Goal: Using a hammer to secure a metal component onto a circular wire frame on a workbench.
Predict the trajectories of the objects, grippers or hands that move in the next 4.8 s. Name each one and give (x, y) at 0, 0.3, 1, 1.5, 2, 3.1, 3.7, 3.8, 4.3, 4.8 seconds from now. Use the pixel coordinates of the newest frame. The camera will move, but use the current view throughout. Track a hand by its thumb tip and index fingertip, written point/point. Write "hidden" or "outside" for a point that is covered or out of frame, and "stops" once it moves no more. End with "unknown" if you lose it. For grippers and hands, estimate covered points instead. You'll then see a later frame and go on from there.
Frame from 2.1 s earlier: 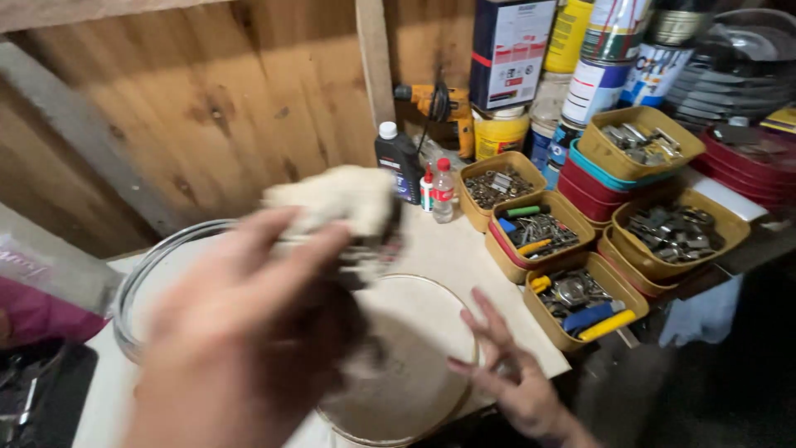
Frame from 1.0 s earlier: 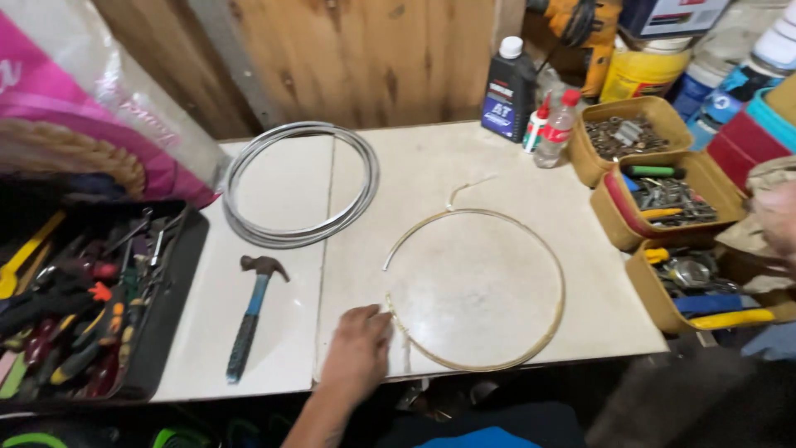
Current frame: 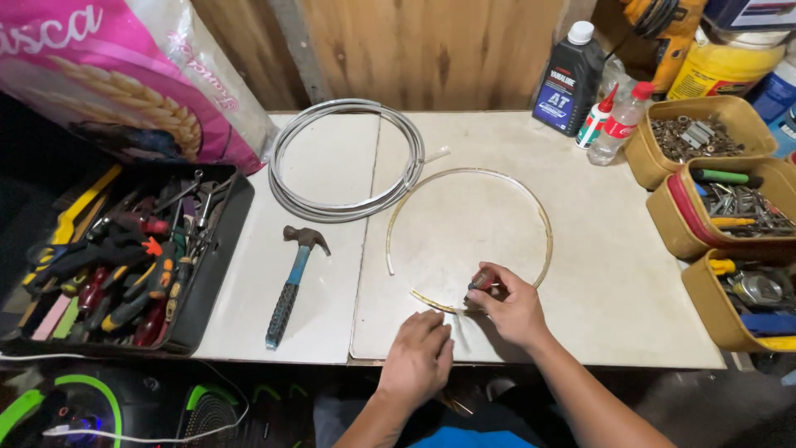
gold circular wire frame: (470, 243) (469, 239) (466, 240) (465, 241) (464, 241) (467, 242) (484, 253) (492, 256) (524, 257) (523, 256)
stubby red-handled screwdriver: (481, 284) (478, 285) (476, 290) (477, 289) (475, 291) (451, 311) (527, 282) (562, 274) (640, 321) (601, 311)
left hand: (450, 339)/(448, 325) (464, 329)/(459, 307) (452, 328)/(455, 321) (451, 329)/(455, 322) (450, 330)/(455, 323) (447, 340)/(450, 329) (456, 333)/(460, 323) (476, 336)/(479, 329) (450, 342)/(451, 334) (516, 359)/(515, 345)
right hand: (472, 293)/(480, 267) (474, 296)/(479, 270) (474, 303)/(476, 277) (475, 301)/(478, 273) (474, 304)/(475, 274) (459, 319)/(448, 301) (524, 293)/(526, 274) (552, 284)/(558, 269) (629, 328)/(634, 310) (595, 321)/(607, 291)

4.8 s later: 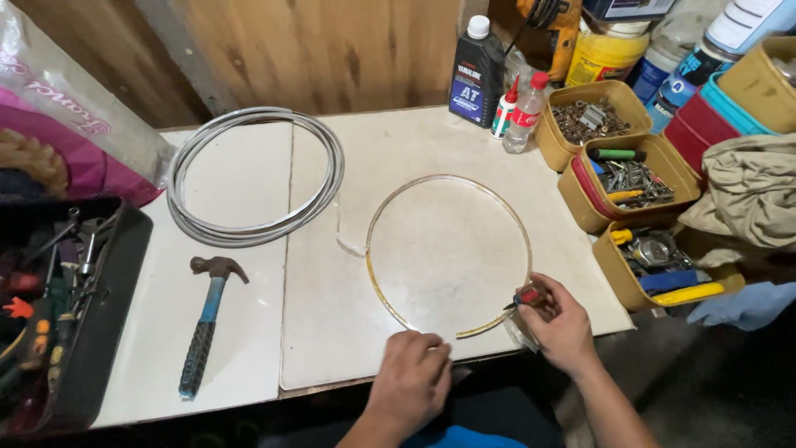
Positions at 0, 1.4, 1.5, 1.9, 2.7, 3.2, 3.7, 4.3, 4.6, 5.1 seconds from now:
gold circular wire frame: (448, 256) (429, 243) stops
stubby red-handled screwdriver: (527, 296) (451, 291) (451, 290) (449, 293) (446, 296) stops
left hand: (451, 362)/(448, 348) (400, 385)/(400, 383) (401, 392)/(404, 386) (424, 333)/(419, 313) (419, 326)/(419, 324) stops
right hand: (523, 307)/(530, 277) (445, 304)/(453, 280) (446, 304)/(453, 279) (443, 306)/(448, 280) (444, 306)/(447, 280) (445, 306)/(448, 280) (440, 307)/(442, 284) (442, 305)/(438, 290) stops

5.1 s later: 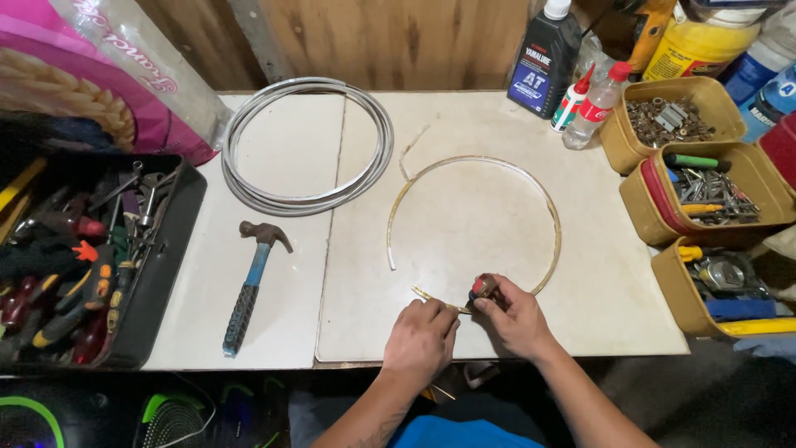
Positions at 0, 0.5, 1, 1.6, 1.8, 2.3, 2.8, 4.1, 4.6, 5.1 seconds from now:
blue-handled claw hammer: (251, 280) (251, 280) (251, 280) (251, 280) (251, 280) (254, 276) (354, 277) (446, 303) (442, 303) (441, 315)
left hand: (455, 319)/(457, 311) (462, 312)/(461, 312) (464, 311)/(463, 312) (458, 324)/(453, 311) (443, 320)/(428, 302) (251, 309)/(237, 285) (345, 317)/(339, 284) (426, 349)/(426, 303) (420, 355)/(419, 305) (417, 367)/(414, 321)
right hand: (478, 300)/(475, 287) (486, 295)/(485, 279) (487, 295)/(485, 279) (477, 301)/(475, 290) (476, 302)/(474, 290) (470, 305)/(467, 295) (471, 308)/(468, 296) (469, 308)/(465, 298) (473, 307)/(470, 303) (472, 314)/(471, 307)

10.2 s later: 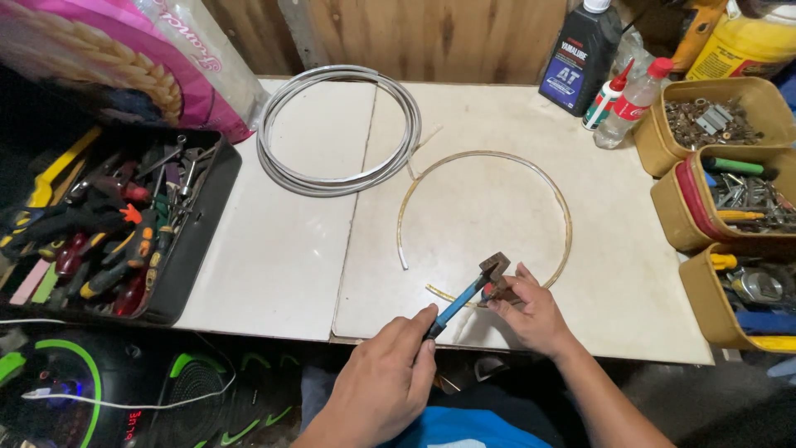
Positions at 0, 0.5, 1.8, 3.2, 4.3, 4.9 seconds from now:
gold circular wire frame: (484, 229) (484, 229) (484, 229) (506, 241) (504, 245) (502, 246)
stubby red-handled screwdriver: (494, 287) (494, 288) (542, 255) (456, 254) (449, 259) (449, 260)
blue-handled claw hammer: (461, 301) (461, 301) (440, 320) (351, 259) stops
left hand: (433, 347)/(435, 306) (432, 347)/(434, 305) (427, 361)/(421, 325) (423, 272)/(417, 265) (416, 270)/(418, 265) (416, 271)/(419, 266)
right hand: (489, 300)/(487, 295) (490, 300)/(487, 294) (542, 263)/(535, 261) (444, 263)/(455, 250) (437, 270)/(444, 256) (438, 270)/(445, 255)

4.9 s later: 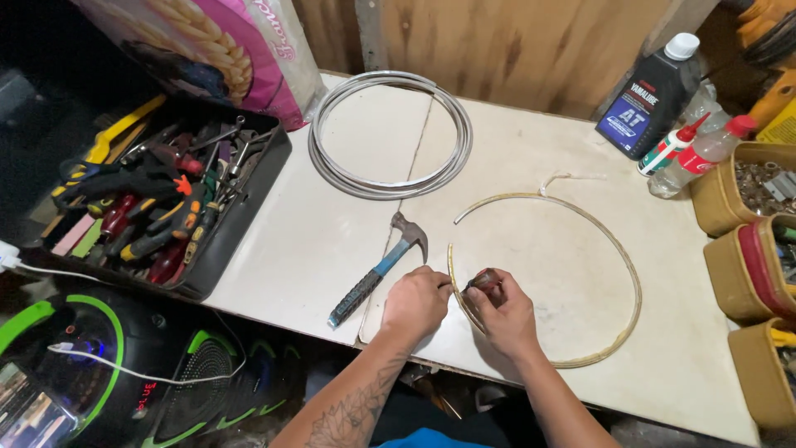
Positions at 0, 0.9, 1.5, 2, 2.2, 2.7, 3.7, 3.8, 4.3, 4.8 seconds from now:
blue-handled claw hammer: (383, 265) (383, 265) (384, 265) (389, 261) (414, 253) (454, 274) (456, 292) (459, 287) stops
left hand: (449, 289)/(451, 284) (447, 293)/(448, 285) (402, 286)/(397, 260) (377, 293)/(369, 271) (393, 290)/(391, 266) (440, 308)/(436, 277) (436, 322)/(434, 291) stops
right hand: (472, 291)/(480, 277) (471, 291)/(477, 282) (472, 292)/(476, 283) (465, 294)/(471, 285) (467, 293)/(473, 284) (469, 292)/(474, 286) (464, 293)/(475, 299) (464, 293)/(474, 295) stops

